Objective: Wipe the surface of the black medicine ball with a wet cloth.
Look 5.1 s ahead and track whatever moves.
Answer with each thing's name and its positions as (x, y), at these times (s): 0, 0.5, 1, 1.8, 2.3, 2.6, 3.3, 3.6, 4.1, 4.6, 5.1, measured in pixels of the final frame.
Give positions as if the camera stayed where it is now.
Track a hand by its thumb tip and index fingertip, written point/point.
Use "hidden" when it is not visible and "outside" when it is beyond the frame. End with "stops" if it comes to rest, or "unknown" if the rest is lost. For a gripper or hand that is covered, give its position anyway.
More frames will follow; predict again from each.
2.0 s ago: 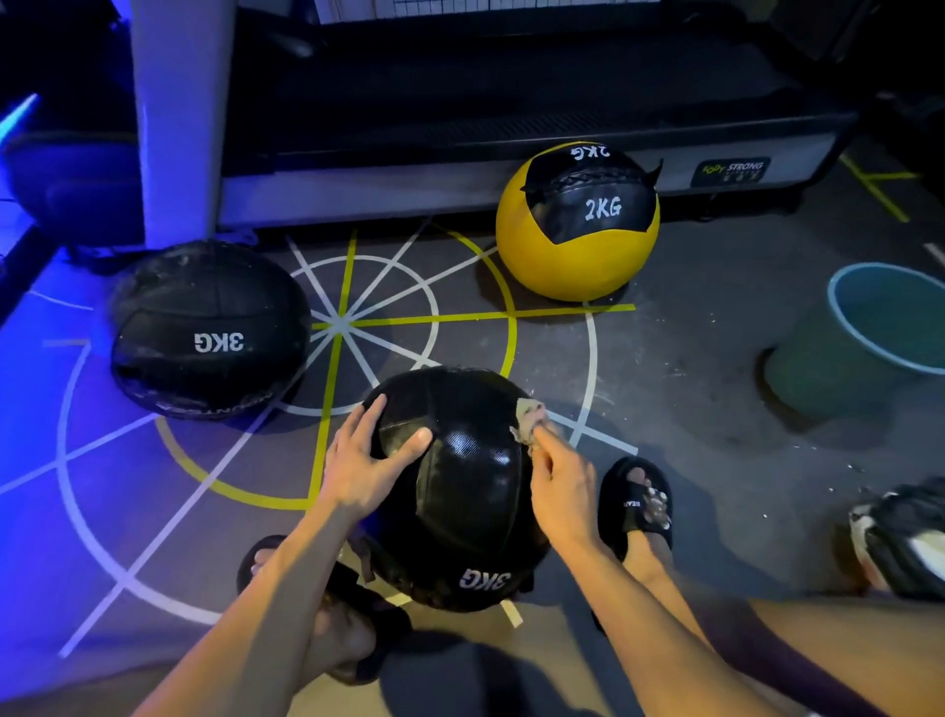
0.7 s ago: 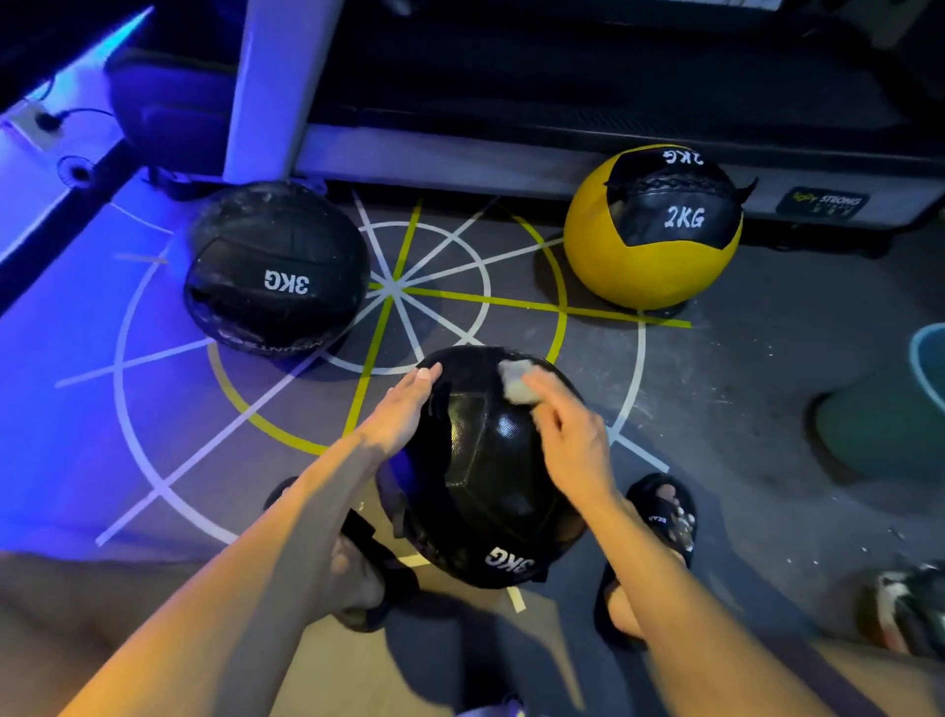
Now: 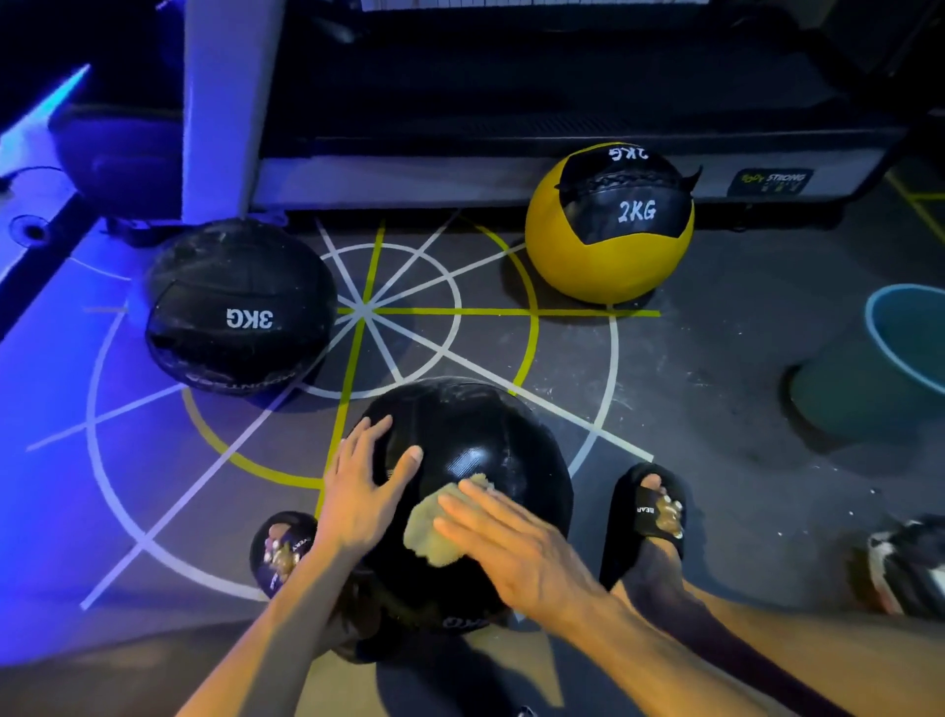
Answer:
black 3KG medicine ball: (458, 503) (454, 505) (459, 504) (473, 519) (479, 520) (483, 530) (514, 552) (512, 553) (515, 549) stops
small grey wet cloth: (444, 522) (504, 469) (468, 439) (509, 411) (471, 441) (522, 423) (577, 433) (525, 430) (540, 417) (471, 441) (477, 437)
left hand: (413, 449)/(389, 415) (393, 460)/(372, 426) (409, 466)/(383, 429) (477, 502)/(444, 454) (491, 507)/(457, 455) (510, 534)/(474, 473) (527, 546)/(476, 476) (524, 548)/(473, 480) (543, 546)/(489, 474) (545, 548)/(492, 474) (545, 552)/(496, 477)
right hand: (480, 532)/(444, 509) (526, 502)/(514, 458) (479, 457)/(458, 425) (533, 429)/(512, 402) (499, 460)/(469, 437) (548, 432)/(518, 413) (598, 452)/(581, 423) (560, 451)/(528, 426) (569, 426)/(541, 405) (501, 432)/(467, 421) (510, 429)/(476, 429)

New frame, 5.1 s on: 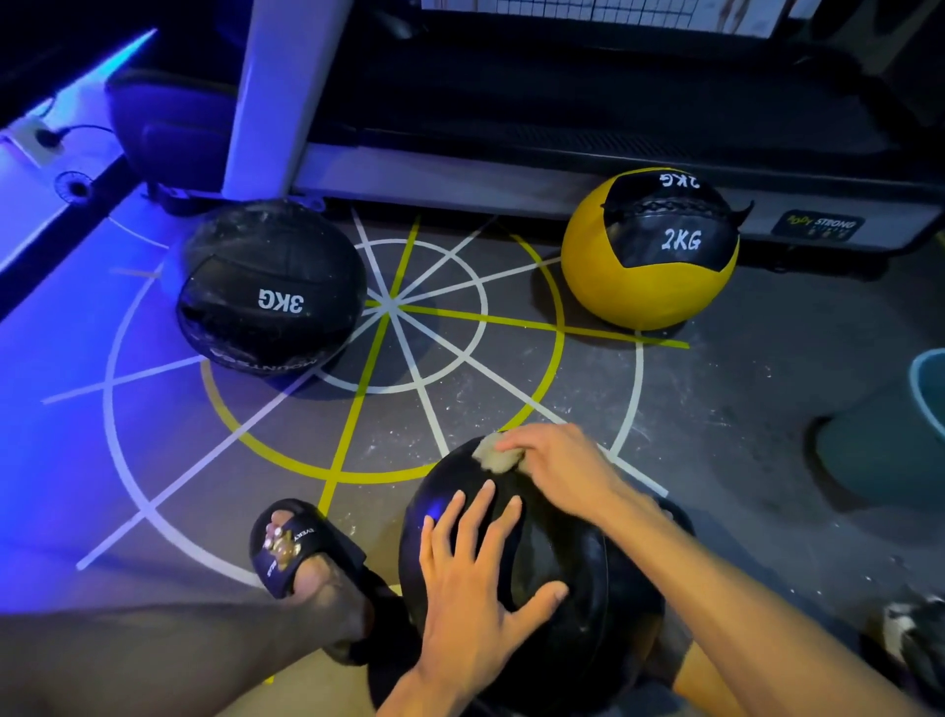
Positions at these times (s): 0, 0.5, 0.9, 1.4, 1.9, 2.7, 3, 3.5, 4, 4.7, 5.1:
black 3KG medicine ball: (532, 574) (535, 579) (540, 589) (539, 588) (538, 583) (548, 582) (544, 583) (546, 593) (529, 605) (524, 527) (521, 526)
small grey wet cloth: (499, 452) (556, 428) (592, 459) (561, 465) (505, 483) (595, 442) (490, 573) (512, 543) (638, 520) (670, 499) (654, 523)
left hand: (562, 583)/(518, 497) (570, 589)/(525, 500) (545, 582)/(520, 512) (554, 586)/(524, 524) (550, 586)/(523, 524) (541, 586)/(453, 495) (528, 597)/(453, 500) (523, 623)/(446, 509) (466, 542)/(407, 477) (457, 530)/(420, 452) (515, 541)/(455, 430)
right hand: (535, 448)/(499, 444) (583, 433)/(551, 425) (597, 431)/(582, 420) (582, 482)/(560, 463) (501, 506)/(475, 509) (606, 431)/(576, 418) (511, 593)/(486, 597) (541, 561)/(505, 544) (644, 524)/(628, 499) (666, 508)/(663, 487) (649, 522)/(645, 505)

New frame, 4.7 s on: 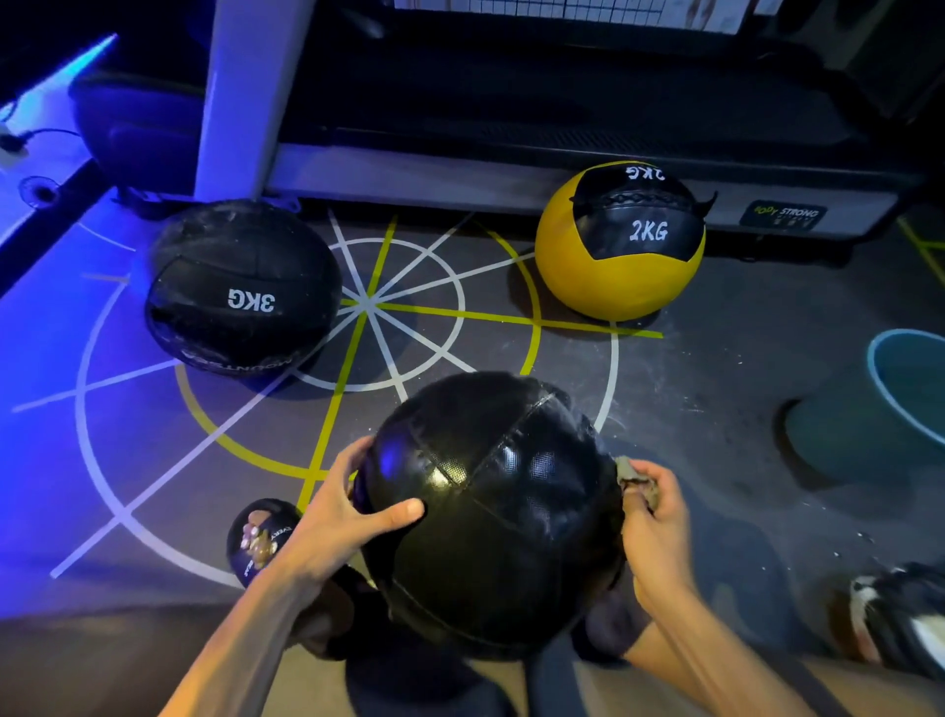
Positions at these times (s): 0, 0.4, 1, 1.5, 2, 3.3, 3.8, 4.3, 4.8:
black 3KG medicine ball: (492, 513) (488, 512) (483, 517) (479, 518) (484, 538) (476, 570) (482, 582) (480, 577) (492, 579)
small grey wet cloth: (635, 480) (619, 504) (489, 506) (474, 479) (531, 440) (462, 514) (503, 448) (490, 433) (573, 455)
left hand: (420, 516)/(388, 443) (477, 524)/(421, 420) (472, 546)/(403, 447) (465, 545)/(401, 446) (475, 582)/(407, 470) (506, 600)/(446, 458) (534, 650)/(463, 488) (544, 642)/(470, 484) (462, 578)/(396, 482)
right hand: (632, 490)/(628, 469) (615, 504)/(610, 487) (488, 526)/(466, 516) (495, 502)/(461, 493) (547, 462)/(514, 440) (478, 524)/(449, 531) (531, 459)/(495, 454) (515, 430)/(481, 439) (578, 464)/(558, 454)

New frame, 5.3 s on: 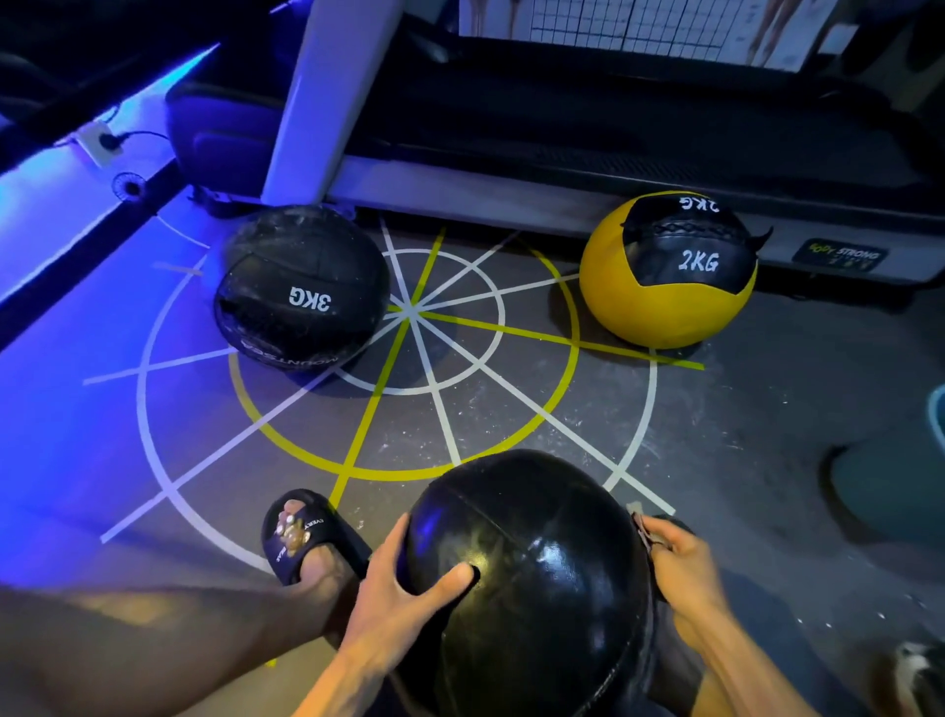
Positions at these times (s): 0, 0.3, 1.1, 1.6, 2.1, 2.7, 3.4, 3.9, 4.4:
black 3KG medicine ball: (526, 591) (494, 519) (479, 495) (478, 500) (478, 503) (477, 507) (480, 509) (485, 515) (482, 518)
small grey wet cloth: (644, 528) (628, 490) (541, 399) (600, 402) (542, 400) (476, 400) (484, 425) (540, 397) (527, 408)
left hand: (474, 577)/(427, 516) (478, 484)/(413, 400) (482, 494)/(432, 411) (478, 510)/(428, 423) (484, 512)/(432, 424) (495, 518)/(441, 433) (511, 548)/(451, 449) (520, 554)/(462, 451) (509, 532)/(454, 434)
right hand: (647, 555)/(629, 522) (627, 523)/(617, 484) (553, 414)/(538, 385) (622, 396)/(610, 372) (544, 404)/(542, 374) (469, 422)/(444, 407) (481, 461)/(453, 439) (534, 396)/(539, 427) (536, 437)/(519, 420)

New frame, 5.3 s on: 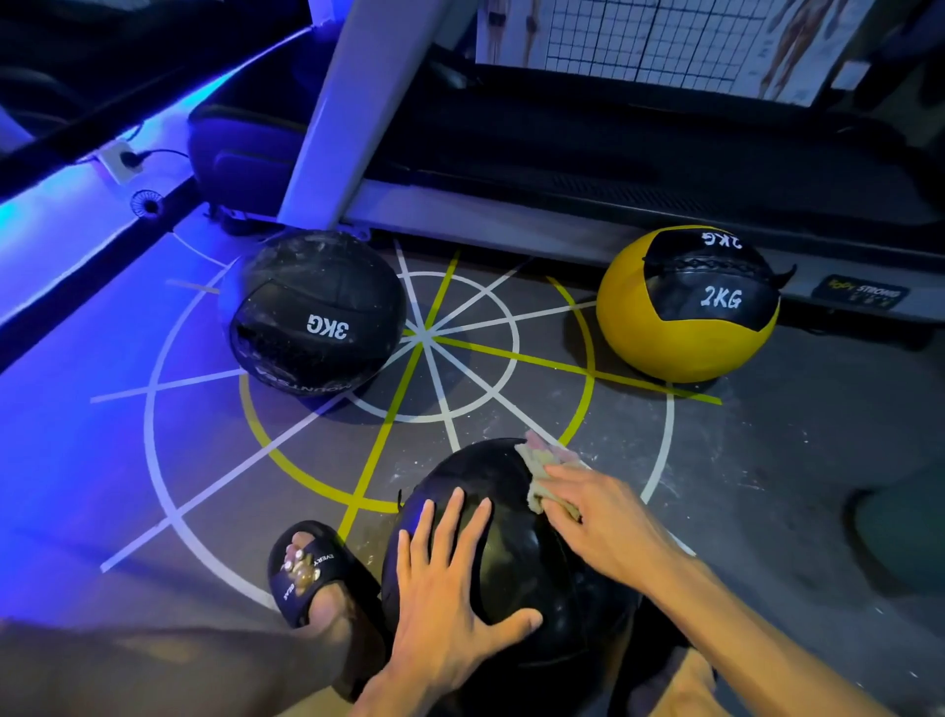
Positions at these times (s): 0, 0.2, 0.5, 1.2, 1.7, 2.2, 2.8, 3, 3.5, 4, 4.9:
black 3KG medicine ball: (512, 577) (510, 584) (516, 590) (517, 587) (518, 591) (521, 593) (522, 594) (524, 594) (523, 595) (480, 558) (444, 480)
small grey wet cloth: (546, 473) (509, 453) (518, 437) (516, 452) (525, 439) (558, 465) (583, 478) (563, 472) (567, 478) (659, 474) (603, 501)
left hand: (541, 612)/(486, 500) (542, 607)/(487, 494) (550, 615)/(494, 500) (557, 614)/(501, 499) (564, 622)/(506, 503) (568, 624)/(513, 505) (571, 629)/(515, 507) (570, 626)/(514, 505) (570, 631)/(513, 508) (495, 533)/(471, 446) (445, 435)/(434, 384)
right hand: (550, 498)/(535, 500) (510, 461)/(493, 453) (516, 437)/(519, 438) (513, 457)/(516, 445) (508, 433)/(523, 420) (527, 449)/(531, 435) (542, 480)/(561, 475) (538, 452)/(547, 448) (543, 473)/(553, 466) (688, 442)/(667, 462) (607, 491)/(603, 489)

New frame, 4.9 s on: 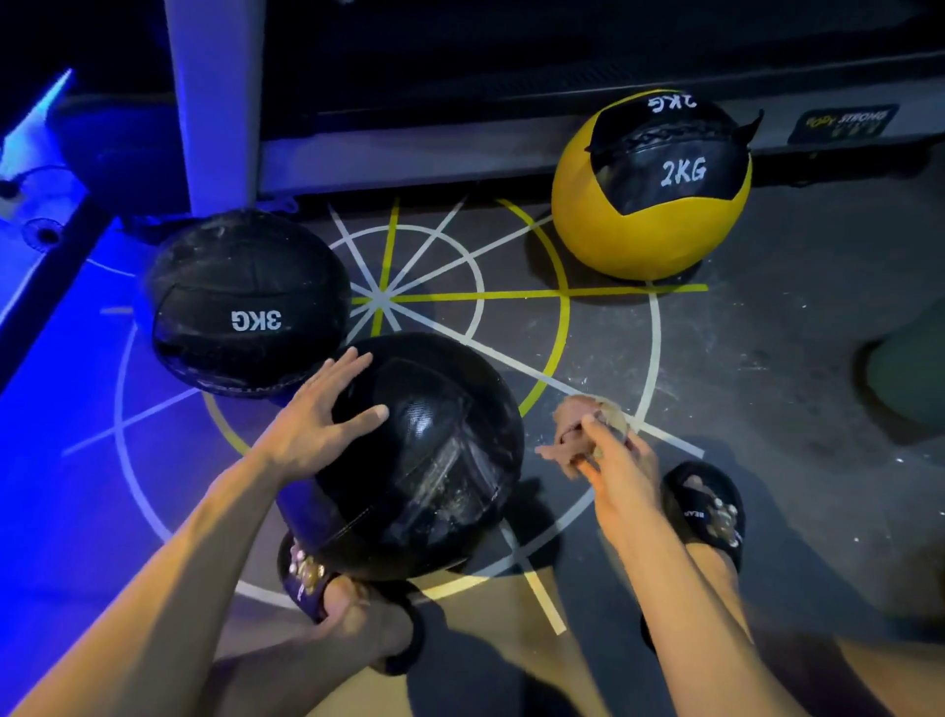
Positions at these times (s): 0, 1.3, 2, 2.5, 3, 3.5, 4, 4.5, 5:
black 3KG medicine ball: (402, 455) (401, 443) (396, 440) (393, 430) (404, 415) (408, 385) (396, 351) (396, 320) (400, 318)
small grey wet cloth: (582, 432) (419, 416) (510, 331) (457, 348) (464, 344) (437, 302) (402, 246) (413, 251) (399, 264)
left hand: (384, 410)/(369, 354) (396, 383)/(390, 339) (397, 373)/(390, 332) (402, 383)/(396, 334) (423, 344)/(415, 308) (380, 319)/(375, 303) (344, 302)/(355, 275) (363, 264)/(370, 241) (359, 272)/(368, 247)
right hand: (584, 420)/(580, 418) (393, 453)/(402, 398) (520, 309)/(510, 294) (459, 358)/(454, 325) (471, 361)/(468, 323) (443, 321)/(433, 291) (403, 256)/(401, 254) (418, 274)/(404, 249) (405, 297)/(390, 270)

